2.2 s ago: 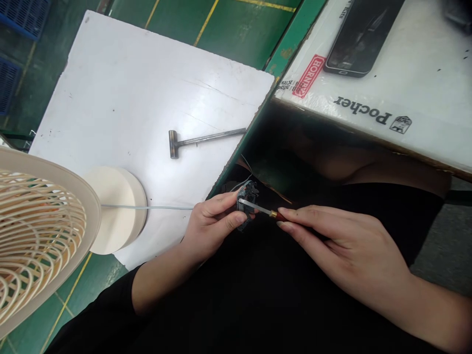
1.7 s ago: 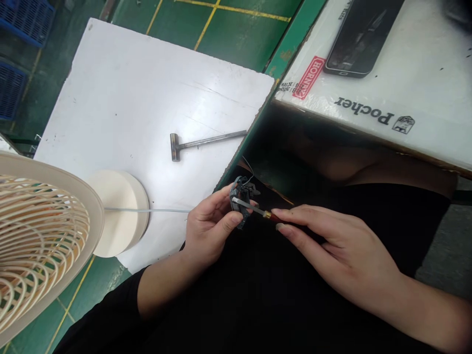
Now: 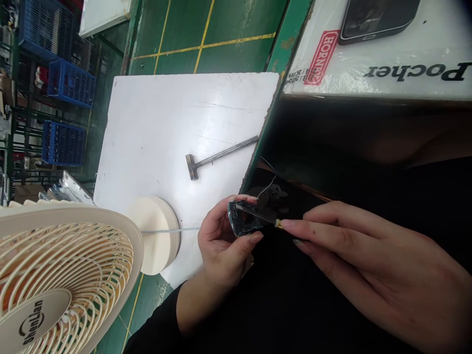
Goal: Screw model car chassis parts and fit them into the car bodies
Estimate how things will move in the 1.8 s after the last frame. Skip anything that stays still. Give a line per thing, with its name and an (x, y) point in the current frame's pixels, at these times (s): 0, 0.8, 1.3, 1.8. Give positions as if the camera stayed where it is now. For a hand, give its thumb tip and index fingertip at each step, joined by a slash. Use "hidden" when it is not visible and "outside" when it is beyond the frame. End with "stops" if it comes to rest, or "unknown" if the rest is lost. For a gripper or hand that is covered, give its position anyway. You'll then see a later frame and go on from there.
scraper tool with red-brown handle: (280, 224) (285, 227) (290, 227) (289, 227)
left hand: (262, 236)/(237, 201) (269, 238)/(245, 203) (270, 240)/(250, 205) (271, 240)/(251, 206)
right hand: (310, 244)/(277, 225) (309, 248)/(283, 221) (320, 257)/(294, 222) (318, 253)/(295, 226)

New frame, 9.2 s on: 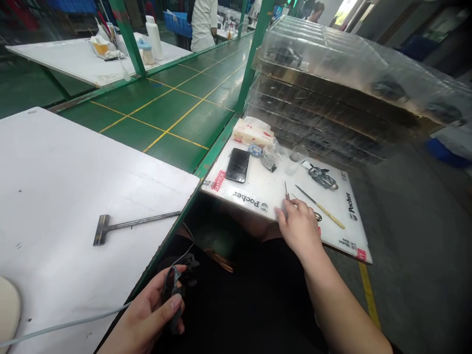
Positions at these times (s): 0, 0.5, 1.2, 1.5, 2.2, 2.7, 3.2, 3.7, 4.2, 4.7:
blue-grey model car body: (173, 295) (191, 311) (192, 319) (192, 319) (193, 319) (192, 315) (189, 306) (190, 302) (186, 332) (189, 339)
scraper tool with red-brown handle: (288, 199) (284, 210) stops
left hand: (183, 290)/(183, 269) (191, 315)/(199, 278) (196, 322)/(202, 289) (196, 322)/(202, 291) (197, 319)/(204, 292) (197, 317)/(200, 291) (193, 313)/(194, 288) (191, 319)/(192, 298) (187, 351)/(193, 340) outside/(194, 351)
right hand: (280, 207)/(280, 201) (198, 290)/(202, 300) (196, 293)/(211, 305) (196, 288)/(209, 306) (196, 287)/(201, 310) (196, 285)/(208, 307) (193, 316)/(200, 301) (196, 318)/(202, 305) (201, 330)/(198, 319) (202, 331)/(201, 326)

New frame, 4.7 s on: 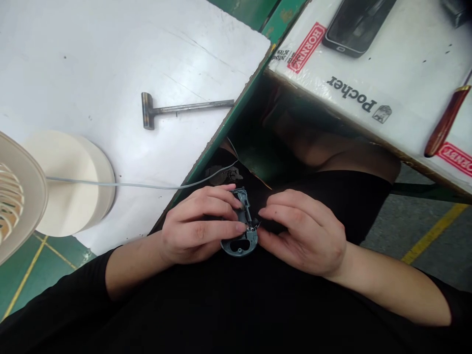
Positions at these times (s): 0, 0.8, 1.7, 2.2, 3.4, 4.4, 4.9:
blue-grey model car body: (240, 226) (236, 198) (235, 199) (236, 210) (242, 216) (237, 212) (235, 211)
left hand: (236, 237)/(247, 237) (236, 214)/(237, 196) (233, 209)/(235, 190) (233, 210)/(238, 201) (243, 230)/(245, 211) (240, 213)/(243, 200) (237, 208)/(241, 198)
right hand: (253, 224)/(255, 222) (248, 212)/(253, 195) (251, 213)/(251, 189) (246, 209)/(245, 185) (248, 201)/(263, 220) (245, 196)/(256, 214) (237, 211)/(246, 202)

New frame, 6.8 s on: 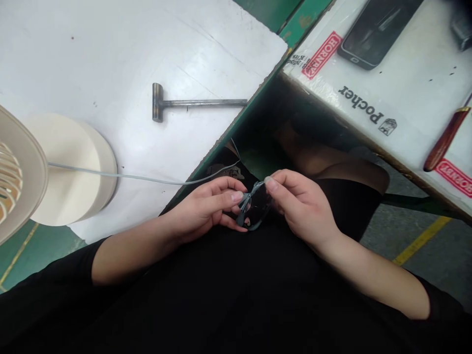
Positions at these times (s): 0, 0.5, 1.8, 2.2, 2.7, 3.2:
blue-grey model car body: (254, 206) (253, 206) (259, 196) (254, 199) (255, 214) (253, 213)
left hand: (248, 193)/(246, 192) (248, 191)/(245, 195) (242, 190)/(247, 192) (246, 188)/(242, 196) (250, 248)/(243, 213) (251, 232)/(239, 219)
right hand: (264, 179)/(269, 197) (265, 180)/(269, 197) (274, 171)/(277, 191) (267, 180)/(273, 198) (265, 231)/(262, 233) (259, 236)/(260, 243)

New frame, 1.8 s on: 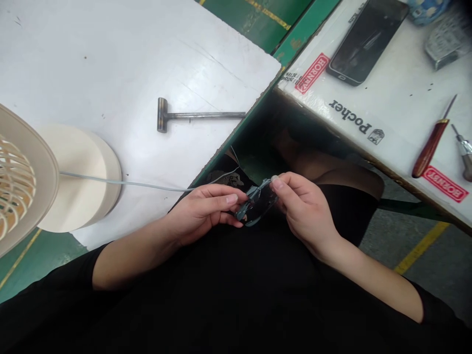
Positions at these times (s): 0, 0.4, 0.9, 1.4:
blue-grey model car body: (257, 202) (253, 205) (254, 219) (252, 218)
left hand: (242, 197)/(246, 198) (245, 195)/(242, 202) (250, 253)/(243, 218) (250, 236)/(239, 224)
right hand: (271, 178)/(275, 197) (265, 187)/(271, 204) (264, 235)/(261, 238) (258, 241)/(259, 247)

